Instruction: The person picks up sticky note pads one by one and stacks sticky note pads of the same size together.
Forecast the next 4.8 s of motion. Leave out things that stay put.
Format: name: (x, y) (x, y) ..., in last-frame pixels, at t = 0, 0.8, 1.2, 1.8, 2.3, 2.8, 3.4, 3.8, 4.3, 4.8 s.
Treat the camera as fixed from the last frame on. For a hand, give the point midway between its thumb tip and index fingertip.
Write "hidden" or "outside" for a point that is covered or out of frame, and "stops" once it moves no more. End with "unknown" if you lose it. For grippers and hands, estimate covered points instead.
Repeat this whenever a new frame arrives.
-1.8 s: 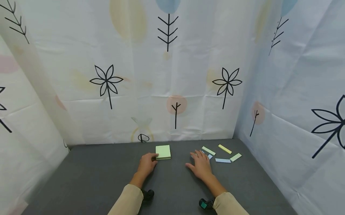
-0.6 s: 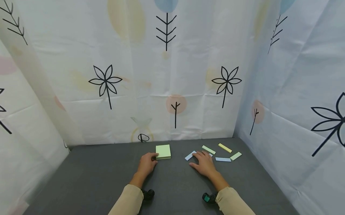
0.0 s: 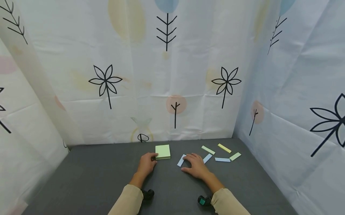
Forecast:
narrow blue sticky note pad: (182, 160) (179, 167) stops
right hand: (182, 165) (179, 171) stops

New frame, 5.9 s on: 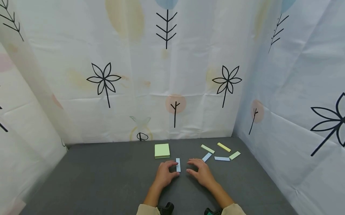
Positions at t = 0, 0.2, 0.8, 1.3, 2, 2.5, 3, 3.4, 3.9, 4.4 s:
narrow blue sticky note pad: (206, 157) (206, 157) (206, 157) (206, 158) (203, 158) (200, 158) stops
right hand: (187, 168) (187, 167) (200, 162) (205, 161) (202, 162) (199, 162) (198, 162) (200, 159) stops

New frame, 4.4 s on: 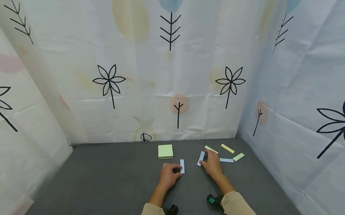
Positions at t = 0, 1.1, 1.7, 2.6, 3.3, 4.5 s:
narrow blue sticky note pad: (201, 158) (187, 159) (188, 159) (183, 163) stops
right hand: (202, 158) (188, 155) (188, 155) (184, 159) (182, 163) (182, 162)

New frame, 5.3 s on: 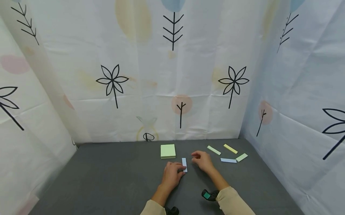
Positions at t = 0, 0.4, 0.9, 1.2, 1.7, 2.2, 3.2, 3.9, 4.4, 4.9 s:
right hand: (192, 159) (200, 157) (212, 155) (213, 155) (213, 153) (211, 152) (210, 157) (212, 159) (212, 159) (214, 156)

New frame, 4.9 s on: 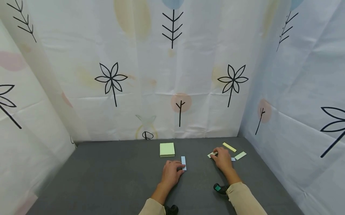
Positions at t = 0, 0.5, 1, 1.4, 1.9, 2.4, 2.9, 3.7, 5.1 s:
narrow green sticky note pad: (213, 153) (213, 153) (212, 152) (209, 151) (204, 152) (192, 152) (187, 153) (184, 156) (184, 160)
right hand: (213, 155) (215, 153) (213, 151) (212, 150) (205, 150) (194, 150) (187, 152) (185, 154) (183, 158)

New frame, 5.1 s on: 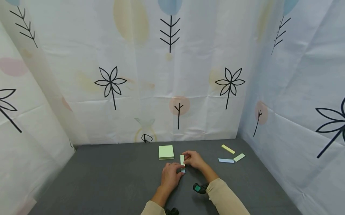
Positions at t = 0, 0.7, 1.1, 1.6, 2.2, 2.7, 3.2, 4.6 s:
right hand: (182, 160) (183, 161) (183, 162) (183, 162) (184, 161) (189, 166) (200, 169) (221, 169)

